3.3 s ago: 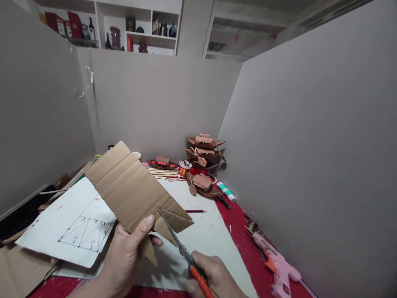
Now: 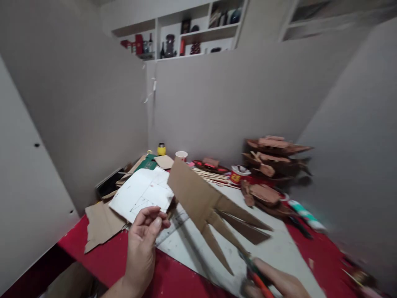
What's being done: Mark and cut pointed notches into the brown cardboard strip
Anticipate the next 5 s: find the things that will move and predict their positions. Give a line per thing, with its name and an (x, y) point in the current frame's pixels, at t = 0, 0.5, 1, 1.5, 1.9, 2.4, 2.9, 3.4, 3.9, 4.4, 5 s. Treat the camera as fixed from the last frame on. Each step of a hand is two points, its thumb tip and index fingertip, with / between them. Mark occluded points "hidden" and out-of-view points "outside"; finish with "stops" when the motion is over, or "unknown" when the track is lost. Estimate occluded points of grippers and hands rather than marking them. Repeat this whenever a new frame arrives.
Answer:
brown cardboard strip: hidden (188, 205) (196, 184) (200, 189) (197, 188) (202, 193) (202, 194) (207, 198) (199, 193) (204, 199) (178, 175)
scissors with orange and green handles: hidden (243, 267) (249, 251) (255, 260) (255, 257) (254, 258) (251, 266) (264, 279) (252, 265) (257, 258) (262, 250)
left hand: (163, 216)/(160, 210) (196, 218)/(195, 217) (209, 203)/(204, 198) (213, 204)/(210, 201) (212, 205)/(208, 196) (207, 209)/(210, 205) (210, 210)/(207, 201) (209, 214)/(212, 210) (210, 209)/(205, 203) (208, 214)/(213, 211) (189, 195)/(184, 187)

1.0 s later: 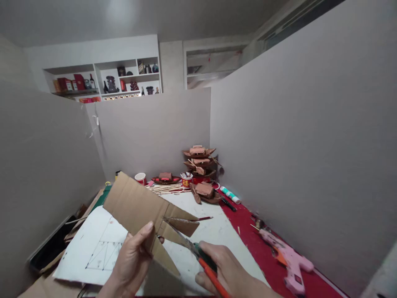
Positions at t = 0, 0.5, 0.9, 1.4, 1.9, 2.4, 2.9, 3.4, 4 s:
brown cardboard strip: (141, 210) (147, 213) (145, 213) (151, 216) (151, 216) (156, 219) (147, 217) (153, 221) (125, 208)
scissors with orange and green handles: (197, 252) (203, 257) (202, 255) (202, 256) (200, 265) (210, 271) (201, 263) (203, 254) (205, 245)
left hand: (153, 224)/(151, 220) (158, 222)/(157, 220) (158, 224)/(155, 216) (157, 229)/(159, 224) (158, 229)/(157, 222) (158, 234)/(162, 228) (156, 229)/(154, 224) (158, 234)/(161, 229) (135, 224)/(134, 216)
right hand: (200, 278)/(210, 270) (198, 275)/(211, 273) (200, 272)/(212, 272) (200, 274)/(212, 272) (195, 287)/(205, 284) (198, 271)/(212, 274) (196, 288)/(203, 281) unknown

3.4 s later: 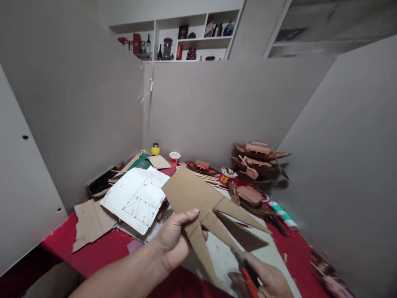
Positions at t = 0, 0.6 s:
brown cardboard strip: (194, 198) (170, 175)
scissors with orange and green handles: (239, 252) (244, 245)
left hand: (197, 212)/(201, 209) (180, 194)/(176, 186)

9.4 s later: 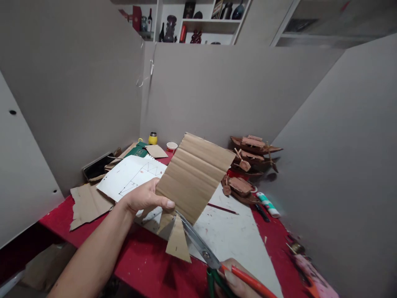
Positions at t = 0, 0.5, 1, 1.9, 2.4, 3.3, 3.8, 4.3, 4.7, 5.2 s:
brown cardboard strip: (194, 176) (199, 175) (185, 165) (185, 167) (186, 167) (166, 154) (172, 155) (171, 156) (173, 163) (178, 171)
scissors with orange and green handles: hidden hidden hidden (220, 251) (216, 250) (215, 239) (224, 249) (214, 243) stops
left hand: (174, 208)/(182, 193) (178, 210)/(184, 199) (182, 192)/(178, 190) (183, 194)/(178, 195) (184, 196)/(179, 195) (175, 180)/(172, 177) (183, 184)/(179, 180) (183, 185)/(179, 179) (186, 186)/(179, 175) (192, 192)/(184, 185)

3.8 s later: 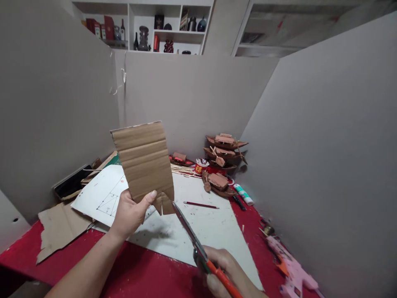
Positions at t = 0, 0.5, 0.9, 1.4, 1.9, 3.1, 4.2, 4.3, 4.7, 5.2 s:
brown cardboard strip: (145, 164) (144, 165) (148, 172) (153, 178) (153, 180) (146, 176) (177, 201) (176, 201) (143, 174) (167, 186)
scissors with orange and green handles: (200, 250) (193, 245) (192, 243) (193, 242) (194, 243) (190, 234) hidden hidden (188, 234) (188, 234)
triangular cardboard offcut: hidden hidden hidden hidden hidden hidden (208, 239) (204, 239) (179, 293) hidden
left hand: (158, 192)/(155, 188) (157, 193)/(155, 187) (160, 193)/(155, 182) (167, 199)/(161, 192) (168, 200)/(161, 188) (154, 195)/(154, 188) (185, 219)/(184, 217) (182, 214)/(182, 214) (146, 185)/(146, 181) (174, 207)/(174, 198)
right hand: (204, 273)/(210, 280) (193, 260)/(203, 272) (192, 260)/(202, 271) (190, 257)/(200, 269) (188, 258)/(199, 268) (187, 250)/(200, 255) (202, 245)/(195, 252) (202, 247)/(197, 255) outside/(175, 288) (211, 230)/(202, 235)

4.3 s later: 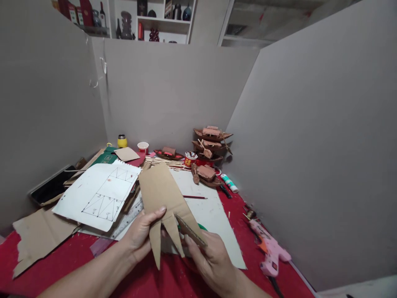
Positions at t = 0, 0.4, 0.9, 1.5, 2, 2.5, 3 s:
brown cardboard strip: (163, 197) (128, 173) (153, 182) (122, 167) (102, 162) (122, 167) (134, 171)
scissors with orange and green handles: hidden (175, 229) (175, 229) (174, 230) (177, 231) (180, 233) (184, 235)
triangular cardboard offcut: (190, 232) (167, 288) hidden hidden hidden hidden hidden
left hand: (169, 210)/(169, 209) (132, 183)/(131, 180) (160, 204)/(160, 195) (136, 186)/(134, 175) (115, 178)/(114, 173) (131, 185)/(129, 170) (143, 191)/(140, 174)
right hand: (189, 239)/(184, 248) (173, 293)/(163, 283) (196, 222)/(189, 227) (198, 250)/(190, 245) unknown

